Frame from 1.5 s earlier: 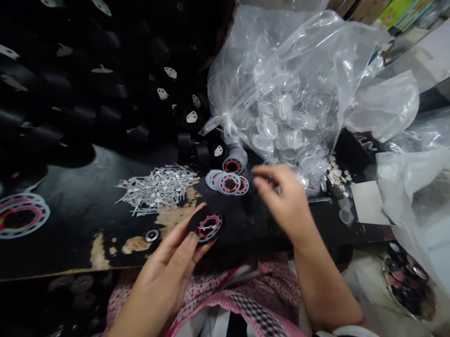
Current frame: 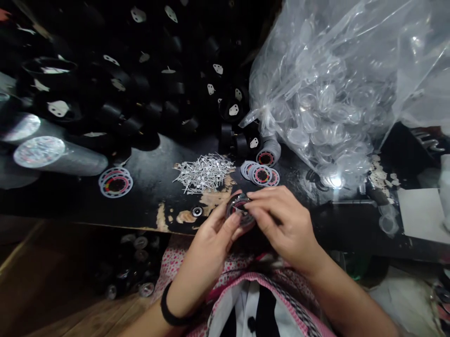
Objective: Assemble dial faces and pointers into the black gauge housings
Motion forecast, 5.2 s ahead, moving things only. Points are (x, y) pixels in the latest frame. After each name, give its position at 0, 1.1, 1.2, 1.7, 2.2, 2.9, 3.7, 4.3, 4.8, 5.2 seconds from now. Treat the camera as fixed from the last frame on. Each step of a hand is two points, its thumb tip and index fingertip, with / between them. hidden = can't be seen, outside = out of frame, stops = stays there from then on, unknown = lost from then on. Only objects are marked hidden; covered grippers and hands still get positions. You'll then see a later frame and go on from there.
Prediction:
black gauge housing: (240, 146) (240, 146) (240, 146) (236, 169) (229, 211) (222, 209) (222, 202) (229, 213) (186, 212) (185, 200)
round red and grey dial face: hidden hidden hidden hidden (264, 175) (270, 174) (244, 199) (231, 215) (186, 213) (184, 200)
left hand: (240, 208)/(240, 194) (154, 249)/(152, 221) (201, 197)/(210, 176) (237, 177)/(237, 147) (222, 208)/(229, 200) (210, 200)/(227, 196) (213, 200)/(223, 187) (229, 216)/(231, 196) (187, 212)/(190, 204) (182, 200)/(187, 191)
right hand: (252, 209)/(242, 207) (228, 192)/(229, 203) (225, 196)/(227, 206) (258, 179)/(252, 181) (262, 184)/(264, 167) (278, 164)/(281, 167) (248, 189)/(248, 187) (231, 206)/(241, 202) (216, 185)/(221, 187) (216, 195)/(219, 198)

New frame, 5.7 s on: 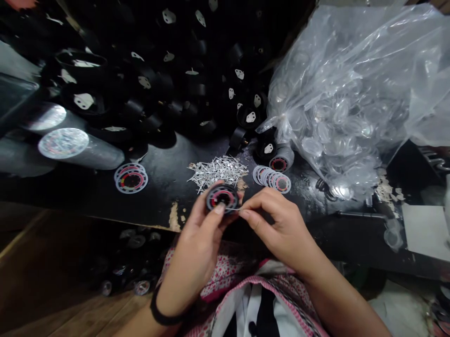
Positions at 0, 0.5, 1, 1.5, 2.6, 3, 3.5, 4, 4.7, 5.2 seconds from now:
black gauge housing: (222, 199) (241, 204) (238, 216) (234, 209) (268, 219) (269, 221) (266, 210) (252, 209) (255, 206) (265, 221)
round red and grey dial face: (222, 198) (243, 207) (238, 208) (234, 208) (268, 216) (269, 220) (267, 210) (254, 210) (255, 205) (266, 223)
small white pointer: (236, 210) (243, 213) (242, 222) (234, 209) (260, 218) (268, 220) (267, 211) (262, 209) (254, 205) hidden
thin dark hand tool: (361, 215) (361, 215) (361, 215) (354, 217) (346, 212) (344, 210) (356, 210) stops
left hand: (224, 200)/(223, 187) (247, 212)/(243, 197) (245, 221)/(242, 208) (237, 207)/(237, 200) (272, 217)/(273, 211) (261, 216)/(271, 215) (260, 207)/(260, 198) (251, 207)/(249, 198) (252, 201)/(258, 199) (268, 222)/(265, 199)
right hand: (241, 211)/(242, 216) (252, 210)/(251, 218) (252, 220)/(254, 233) (359, 206)/(345, 219) unknown

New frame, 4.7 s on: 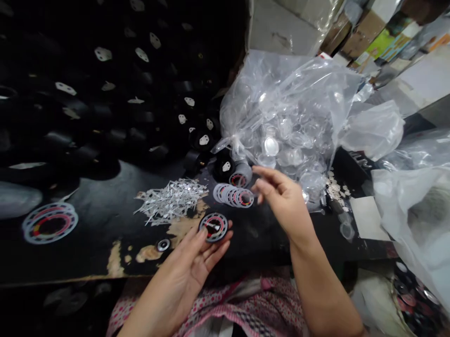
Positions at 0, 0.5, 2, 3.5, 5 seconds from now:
black gauge housing: (214, 227) (221, 242) hidden hidden hidden
black gauge housing: (224, 167) (224, 167) (197, 241) (203, 233) (207, 234)
round red and grey dial face: (214, 227) (223, 244) hidden hidden hidden
round red and grey dial face: (245, 198) (245, 198) (245, 198) (205, 235) (209, 235)
left hand: (209, 222)/(217, 219) (224, 242)/(224, 218) (146, 258)/(170, 239) (196, 234)/(199, 218) (199, 241)/(201, 220)
right hand: (259, 180)/(254, 169) (221, 211)/(222, 229) (196, 255)/(185, 212) (213, 223)/(204, 219) (211, 225)/(215, 225)

